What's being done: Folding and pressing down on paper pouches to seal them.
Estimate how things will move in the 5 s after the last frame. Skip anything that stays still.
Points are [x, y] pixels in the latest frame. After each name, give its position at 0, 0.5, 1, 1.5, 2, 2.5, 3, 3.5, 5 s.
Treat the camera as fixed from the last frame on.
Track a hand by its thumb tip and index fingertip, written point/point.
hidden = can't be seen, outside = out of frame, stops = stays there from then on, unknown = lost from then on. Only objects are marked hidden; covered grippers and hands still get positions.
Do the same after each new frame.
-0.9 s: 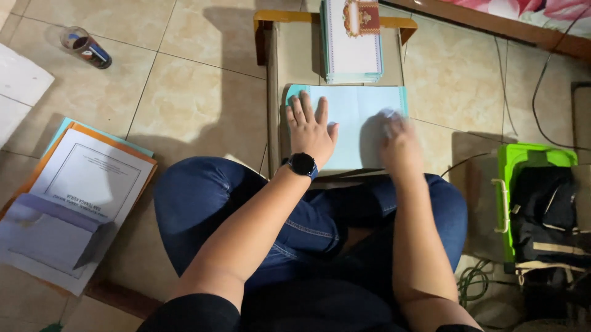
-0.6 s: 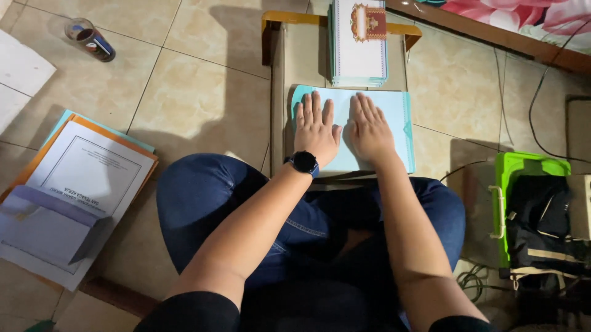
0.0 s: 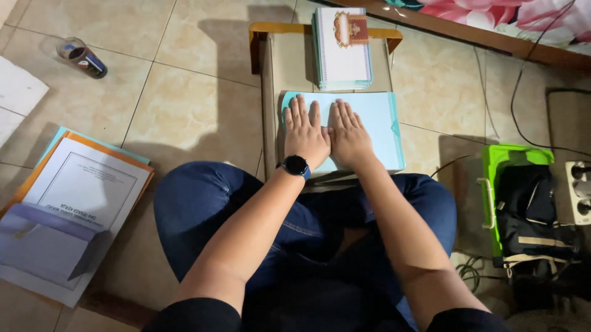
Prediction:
folded paper pouch with ornate brown emblem and light blue inside: [344, 45] [344, 45] [344, 45] [344, 45] [343, 44] [343, 43] [344, 41] [337, 34] [356, 125]
left hand: [325, 129]/[315, 102] [317, 123]/[306, 99] [318, 123]/[307, 100] [314, 128]/[301, 104] [315, 127]/[301, 103] [316, 126]/[302, 102] [318, 126]/[304, 102] [320, 123]/[305, 104] [297, 121]/[283, 125]
right hand: [330, 129]/[336, 105] [346, 146]/[347, 120] [342, 146]/[345, 119] [344, 138]/[347, 110] [342, 72]/[373, 59] [345, 72]/[380, 46] [348, 71]/[380, 43] [362, 58]/[366, 46] [394, 142]/[399, 139]

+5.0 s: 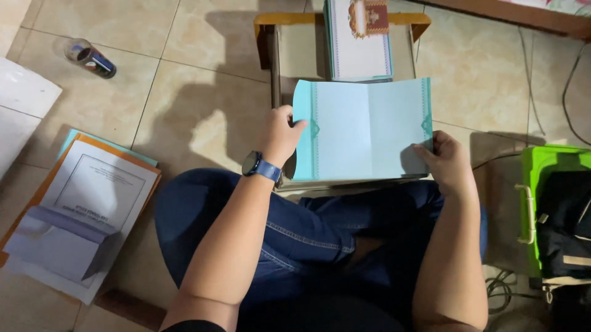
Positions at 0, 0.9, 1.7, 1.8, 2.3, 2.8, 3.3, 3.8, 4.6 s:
folded paper pouch with ornate brown emblem and light blue inside: [368, 130] [363, 131] [338, 136] [338, 135] [335, 134] [340, 138] [346, 137] [353, 135] [344, 111]
low beige stool with yellow frame: [345, 104] [345, 104] [345, 104] [345, 104] [345, 104] [345, 104] [345, 104] [345, 104] [336, 76]
left hand: [304, 123]/[287, 129] [299, 126]/[281, 101] [325, 132]/[312, 104] [325, 131]/[312, 103] [317, 112]/[303, 86] [327, 132]/[317, 104] [323, 124]/[306, 99] [327, 121]/[308, 95] [301, 92]/[289, 67]
right hand: [413, 146]/[419, 142] [409, 146]/[416, 138] [349, 135]/[344, 103] [345, 121]/[347, 91] [343, 138]/[351, 109] [357, 120]/[374, 95] [359, 117]/[390, 96] [376, 113]/[411, 98] [381, 108]/[412, 88]

